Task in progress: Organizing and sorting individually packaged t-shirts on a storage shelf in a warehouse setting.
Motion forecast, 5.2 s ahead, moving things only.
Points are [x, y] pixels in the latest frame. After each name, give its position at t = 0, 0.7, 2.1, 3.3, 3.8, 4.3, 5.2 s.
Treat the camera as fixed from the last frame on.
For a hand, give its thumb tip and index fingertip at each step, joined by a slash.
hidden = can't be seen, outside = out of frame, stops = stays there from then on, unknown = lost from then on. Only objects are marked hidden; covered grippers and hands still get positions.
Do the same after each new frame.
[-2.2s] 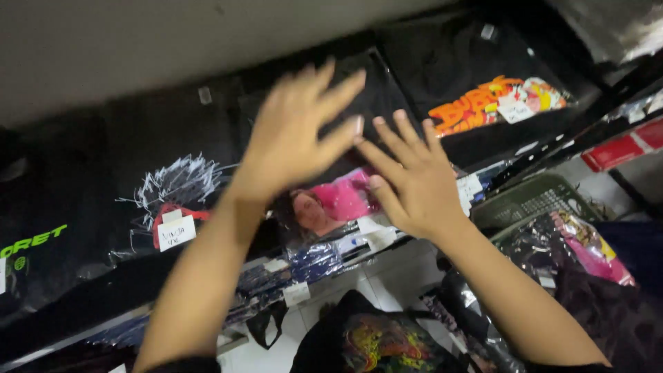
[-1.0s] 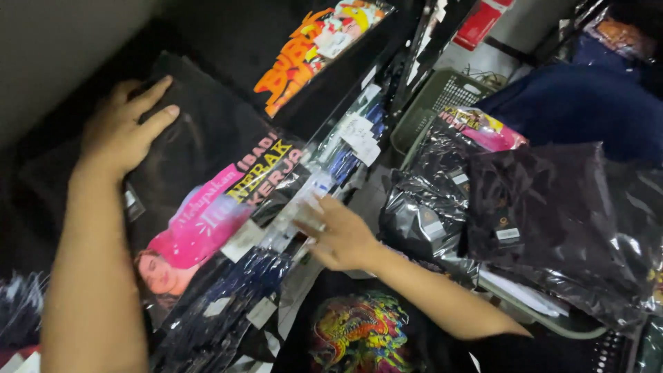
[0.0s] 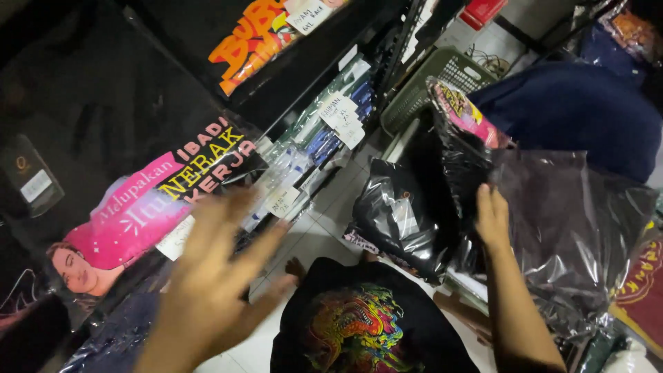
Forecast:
bagged black T-shirt with pink print and handwritten label: [464, 171] [395, 188] [358, 208] [385, 234] [404, 260] [448, 216] [13, 288]
left hand: [295, 273]/[283, 223] [360, 214]/[352, 214] [377, 231]/[379, 217] [301, 196]/[294, 195] [316, 250]/[327, 228] [343, 256]/[345, 235] outside
right hand: [484, 187]/[477, 201] [392, 239]/[404, 203] [375, 247]/[368, 237] [488, 212]/[481, 193] [479, 225]/[471, 210] [536, 213]/[528, 177] [103, 262]/[58, 210]

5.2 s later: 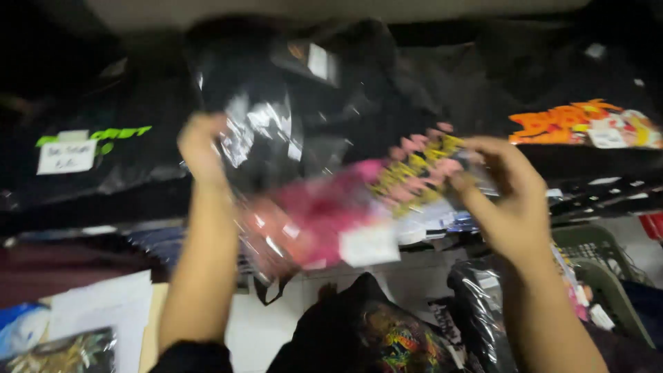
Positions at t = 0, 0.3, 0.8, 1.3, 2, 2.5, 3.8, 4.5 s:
bagged black T-shirt with pink print and handwritten label: [316, 155] [240, 113] [246, 130] [256, 125] stops
bagged black T-shirt with pink print and yellow lettering: outside outside outside [531, 310] [587, 342] [476, 295] [507, 331] [463, 317]
small white size sticker with yellow backing: hidden hidden hidden hidden hidden hidden outside [561, 348]
left hand: [221, 130]/[224, 131] [152, 66]/[158, 61] [229, 122]/[221, 80] [395, 308]/[411, 279] [459, 322]/[459, 318] [571, 325]/[577, 330] [411, 252]/[442, 276] [387, 293]/[384, 270]
right hand: [454, 185]/[471, 143] [332, 132]/[327, 119] [463, 202]/[458, 197] [503, 329]/[546, 303] [624, 367]/[627, 361] [471, 363]/[468, 329] [596, 370]/[623, 341] [549, 336]/[564, 286]

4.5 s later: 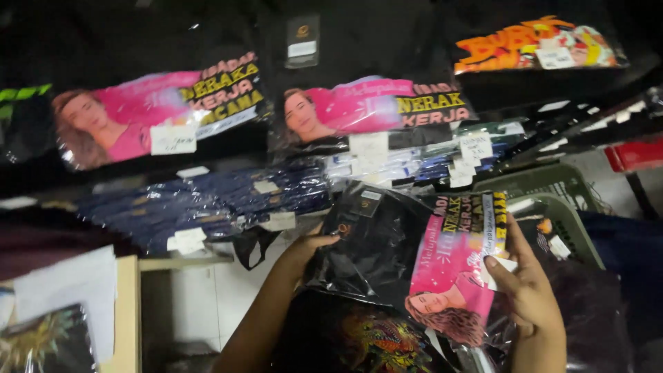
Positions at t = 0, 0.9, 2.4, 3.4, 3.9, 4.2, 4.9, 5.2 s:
bagged black T-shirt with pink print and yellow lettering: [409, 254] [282, 250] [200, 221] [137, 38] [136, 36] [137, 42] [138, 49] [138, 49]
small white size sticker with yellow backing: [497, 271] hidden hidden [177, 110] [144, 95] [152, 121] [147, 112] [222, 62]
left hand: [340, 239]/[341, 219] [194, 292]/[203, 264] [97, 247]/[106, 210] outside [137, 130]/[123, 71] [121, 127]/[129, 100] [127, 134]/[128, 111] [128, 134]/[131, 111]
right hand: [487, 261]/[505, 214] [357, 281]/[358, 256] [306, 274]/[319, 226] [171, 106]/[205, 73] [189, 115]/[232, 57] [166, 123]/[144, 105] [134, 111]/[137, 113] [199, 64]/[192, 62]

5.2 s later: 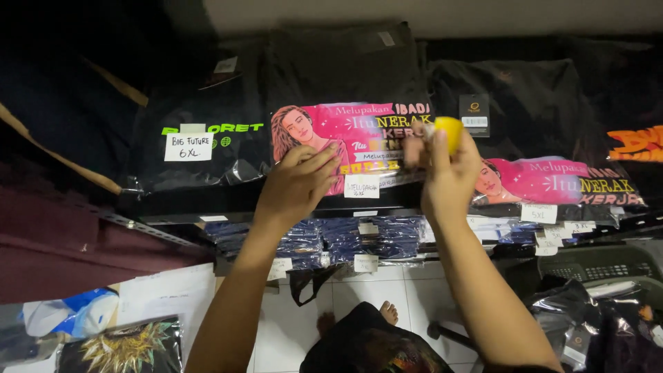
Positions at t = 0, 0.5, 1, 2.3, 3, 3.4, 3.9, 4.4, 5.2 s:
bagged black T-shirt with pink print and hang tag: [523, 140] [523, 140] [523, 140] [523, 140] [525, 138] [521, 159] [515, 169] [516, 169] [522, 133]
small white size sticker with yellow backing: [445, 133] [419, 234] hidden hidden hidden hidden hidden hidden hidden
left hand: [333, 177]/[340, 159] [335, 176]/[341, 157] [334, 178]/[341, 158] [334, 195]/[334, 170] [329, 185]/[332, 175] [334, 190]/[333, 176] stops
right hand: [435, 133]/[425, 131] [417, 234]/[415, 231] [430, 216]/[436, 210] [406, 175]/[400, 162] [517, 207]/[541, 133] [525, 227]/[529, 190] [511, 239]/[525, 209] [519, 237]/[524, 206] [518, 204]/[528, 152]

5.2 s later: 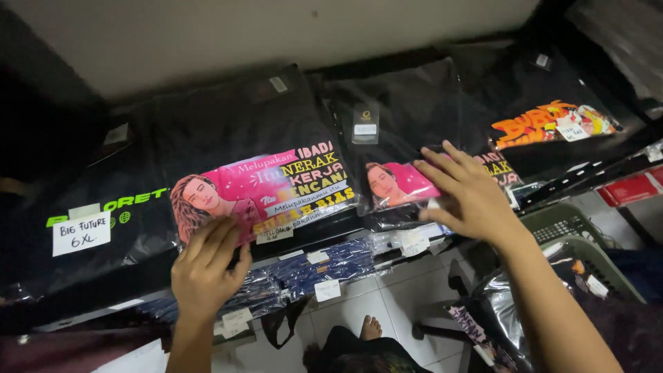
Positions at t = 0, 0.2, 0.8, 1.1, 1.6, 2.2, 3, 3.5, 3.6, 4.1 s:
bagged black T-shirt with pink print and hang tag: [414, 143] [416, 142] [458, 186] stops
bagged black T-shirt with pink print and handwritten label: [275, 234] [275, 234] [308, 251] [324, 260] [358, 278] [459, 190] [448, 190] [451, 201] [451, 210] [453, 179]
bagged black T-shirt with pink print and yellow lettering: [249, 155] [249, 155] [242, 155] [222, 189] [277, 198] [409, 139] [409, 131] [410, 134] [413, 136] [414, 126]
left hand: [246, 241]/[241, 228] [244, 239]/[239, 229] [214, 237]/[212, 229] [190, 292]/[229, 261] [252, 176]/[291, 157] [382, 177]/[346, 135] [406, 227]/[386, 168] [409, 230]/[392, 183] [415, 244]/[393, 184] [389, 197]/[391, 169]
right hand: [421, 212]/[416, 163] [412, 242]/[409, 175] [280, 200]/[260, 182] [272, 207]/[238, 197] [371, 232]/[358, 218] [482, 183]/[466, 152] [495, 186]/[492, 154] [493, 189]/[499, 164] [494, 193]/[499, 168] [508, 164]/[509, 147]

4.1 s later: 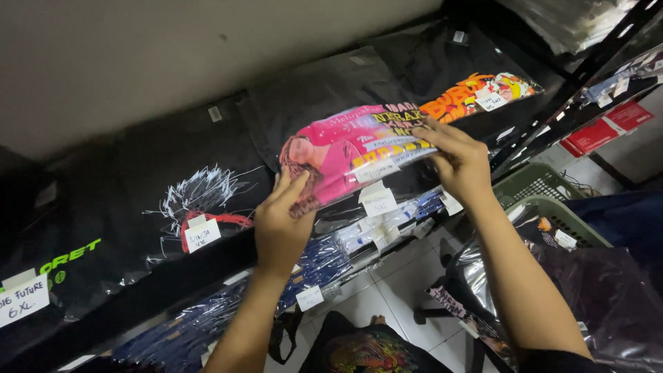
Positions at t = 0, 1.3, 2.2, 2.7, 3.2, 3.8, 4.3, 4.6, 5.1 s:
bagged black T-shirt with pink print and hang tag: [373, 199] [373, 199] [373, 199] [373, 199] [373, 199] [373, 199] [413, 164] [458, 128] [470, 104]
bagged black T-shirt with pink print and handwritten label: [377, 171] [378, 166] [376, 167] [376, 167] [376, 167] [376, 167] [412, 148] [464, 107] [477, 83]
bagged black T-shirt with pink print and yellow lettering: [337, 126] [341, 119] [338, 123] [338, 123] [338, 123] [338, 123] [364, 112] [422, 74] [432, 55]
bagged black T-shirt with orange cartoon print: [456, 73] [451, 72] [431, 44] [179, 178] [143, 196] [126, 216] stops
left hand: [315, 202]/[309, 175] [328, 198]/[267, 160] [277, 194]/[272, 181] [77, 255]/[122, 224] outside [328, 235]/[293, 232] [355, 190]/[356, 194] [409, 140]/[399, 155] [444, 127]/[398, 115]
right hand: [418, 149]/[413, 133] [447, 146]/[454, 84] [473, 48]/[466, 32] [144, 245]/[141, 216] [215, 259]/[200, 231] [437, 184]/[456, 164] [459, 148]/[456, 147] [499, 121]/[505, 120] [506, 100]/[509, 95]

